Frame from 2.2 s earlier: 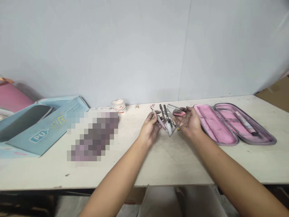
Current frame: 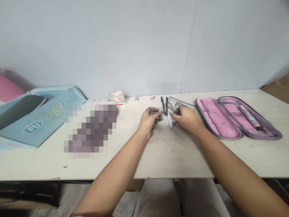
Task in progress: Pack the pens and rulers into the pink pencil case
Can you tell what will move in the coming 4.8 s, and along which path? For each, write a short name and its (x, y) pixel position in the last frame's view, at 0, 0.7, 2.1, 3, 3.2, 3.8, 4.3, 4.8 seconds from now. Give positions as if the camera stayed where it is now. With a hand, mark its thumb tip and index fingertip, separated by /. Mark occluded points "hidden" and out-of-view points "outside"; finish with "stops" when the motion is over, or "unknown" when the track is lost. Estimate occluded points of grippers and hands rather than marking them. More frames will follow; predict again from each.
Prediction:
lilac pen with pink end: (157, 112) (164, 116) (158, 109) (167, 113) stops
left hand: (163, 112)/(158, 111) (169, 116)/(165, 114) (160, 113)/(161, 109) (162, 117)/(163, 110) stops
right hand: (174, 114)/(176, 115) (171, 112)/(171, 104) (187, 100)/(185, 100) (176, 107)/(176, 111) (177, 107)/(177, 111) (176, 108)/(175, 109) stops

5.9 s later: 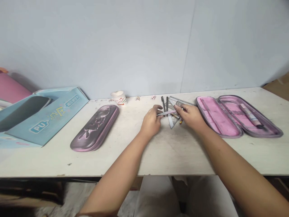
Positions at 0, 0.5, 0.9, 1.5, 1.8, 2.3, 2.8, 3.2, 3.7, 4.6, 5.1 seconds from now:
lilac pen with pink end: (167, 113) (171, 111) (166, 106) (167, 113) (169, 113) (176, 108) (172, 109) (172, 104) (249, 99) (241, 116) (241, 116)
small dark ink cartridge: hidden hidden hidden hidden hidden hidden hidden hidden (163, 115) (159, 114) (156, 113)
left hand: (161, 117)/(163, 110) (164, 114)/(166, 110) (167, 111)/(170, 105) (170, 116)/(168, 115) (170, 117)/(169, 116) (171, 116)/(171, 117) (173, 113)/(173, 118) (174, 106)/(176, 114) (256, 117)/(248, 113) (159, 112)/(160, 110) (159, 114)/(158, 119)
right hand: (175, 107)/(180, 116) (179, 102)/(185, 116) (180, 101)/(182, 115) (185, 100)/(190, 97) (183, 100)/(189, 97) (186, 98)/(188, 96) (175, 104)/(172, 107) (175, 105)/(173, 108) (255, 96)/(248, 100) (180, 112)/(181, 111) (160, 118)/(163, 115)

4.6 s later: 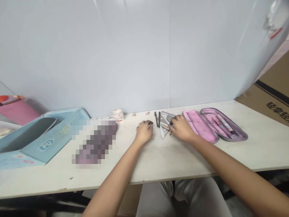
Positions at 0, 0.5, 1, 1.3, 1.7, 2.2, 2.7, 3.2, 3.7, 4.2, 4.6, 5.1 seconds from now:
small dark ink cartridge: (151, 127) (149, 126) (206, 118) hidden hidden hidden hidden hidden hidden hidden hidden hidden
short beige wooden pencil: (165, 127) (165, 127) (165, 127) (165, 127) (165, 127) (165, 127) (161, 123) (164, 124) (175, 116) (171, 120) (165, 126) (165, 127)
white and pink pencil sharpener: (148, 113) (148, 113) (148, 113) (148, 113) (148, 113) (148, 113) (148, 113) (148, 113) (150, 113) (152, 112) (159, 126) (160, 126)
left hand: (152, 126)/(153, 124) (153, 128)/(153, 132) (205, 120)/(206, 120) (227, 132)/(223, 128) (197, 127)/(197, 125) (155, 125)/(157, 124) (161, 125)/(161, 123) (159, 121)/(159, 130) (149, 113)/(146, 112) (151, 111)/(154, 109) (161, 121)/(159, 126) (162, 125)/(164, 126)
right hand: (170, 125)/(171, 124) (153, 131)/(156, 128) (206, 123)/(207, 121) (232, 127)/(234, 126) (209, 125)/(210, 124) (169, 127)/(171, 126) (165, 125)/(165, 125) (168, 126)/(167, 127) (175, 117)/(175, 117) (170, 121)/(171, 121) (166, 127)/(166, 127) (166, 129)/(167, 133)

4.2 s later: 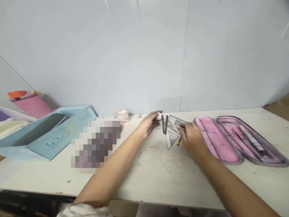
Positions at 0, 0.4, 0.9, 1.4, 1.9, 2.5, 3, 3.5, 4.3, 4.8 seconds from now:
short beige wooden pencil: (181, 128) (173, 134) (173, 135) (173, 135) (173, 136) (175, 134) (175, 133) (188, 127) hidden hidden
white and pink pencil sharpener: (159, 116) (166, 133) (168, 134) (169, 135) (168, 135) (167, 134) (170, 135) (178, 133) (178, 130) (108, 134)
left hand: (159, 115)/(161, 113) (169, 127)/(166, 133) (170, 133)/(172, 135) (169, 131)/(170, 136) (170, 132)/(171, 134) (169, 131)/(171, 132) (171, 134)/(175, 132) (181, 131)/(182, 129) (184, 130)/(182, 130) (111, 134)/(113, 136)
right hand: (180, 129)/(180, 128) (174, 136)/(174, 134) (175, 138)/(176, 143) (174, 138)/(175, 142) (173, 136)/(174, 141) (177, 133)/(175, 138) (177, 136)/(170, 129) (188, 128)/(186, 125) (209, 124)/(210, 124) (129, 121)/(129, 118)

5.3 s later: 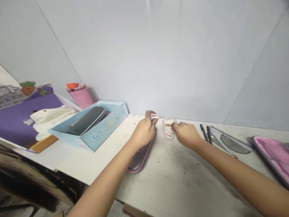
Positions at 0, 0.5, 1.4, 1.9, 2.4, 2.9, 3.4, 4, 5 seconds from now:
short red and yellow pencil: hidden (234, 158) (234, 158) (234, 158) (234, 158) (234, 158) (234, 158) (234, 158) (275, 162)
white and pink pencil sharpener: (154, 116) (159, 120) (167, 127) (195, 129) (163, 122) (191, 117) outside hidden outside
small white eraser: hidden hidden hidden hidden hidden (201, 122) outside hidden hidden
white paper cup with red print: (169, 128) (172, 130) (169, 120) (169, 120) (168, 122) (168, 117) stops
left hand: (157, 120)/(157, 117) (166, 128)/(166, 125) (170, 131)/(171, 123) (196, 133)/(201, 125) (165, 126)/(167, 119) (193, 121)/(193, 114) outside outside outside/(285, 166)
right hand: (177, 130)/(174, 128) (181, 137)/(176, 135) (177, 127)/(174, 125) (196, 128)/(195, 128) (173, 117)/(173, 117) (196, 123)/(192, 118) outside outside outside

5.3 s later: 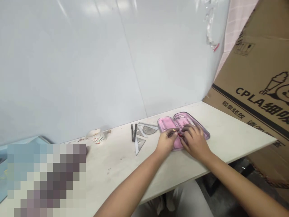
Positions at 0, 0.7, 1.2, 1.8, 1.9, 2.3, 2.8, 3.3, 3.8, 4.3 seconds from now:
short red and yellow pencil: (177, 133) (206, 137) stops
black pen: (135, 133) (135, 133) (135, 133) (142, 138) (143, 139) (143, 140) (147, 134) (142, 140) stops
left hand: (178, 134)/(180, 130) (171, 140)/(170, 133) (132, 146)/(133, 139) (132, 144)/(135, 136) (134, 144)/(136, 139) (135, 147)/(137, 144) (134, 143)/(134, 142) (138, 146)/(140, 141) (134, 146)/(135, 138) (134, 149)/(136, 136)
right hand: (182, 137)/(182, 135) (176, 131)/(179, 129) (134, 136)/(138, 134) (144, 137)/(146, 136) (146, 138)/(147, 139) (144, 140)/(145, 141) (149, 137)/(148, 135) (145, 143)/(144, 141) (152, 138)/(148, 136) (153, 138)/(147, 137)

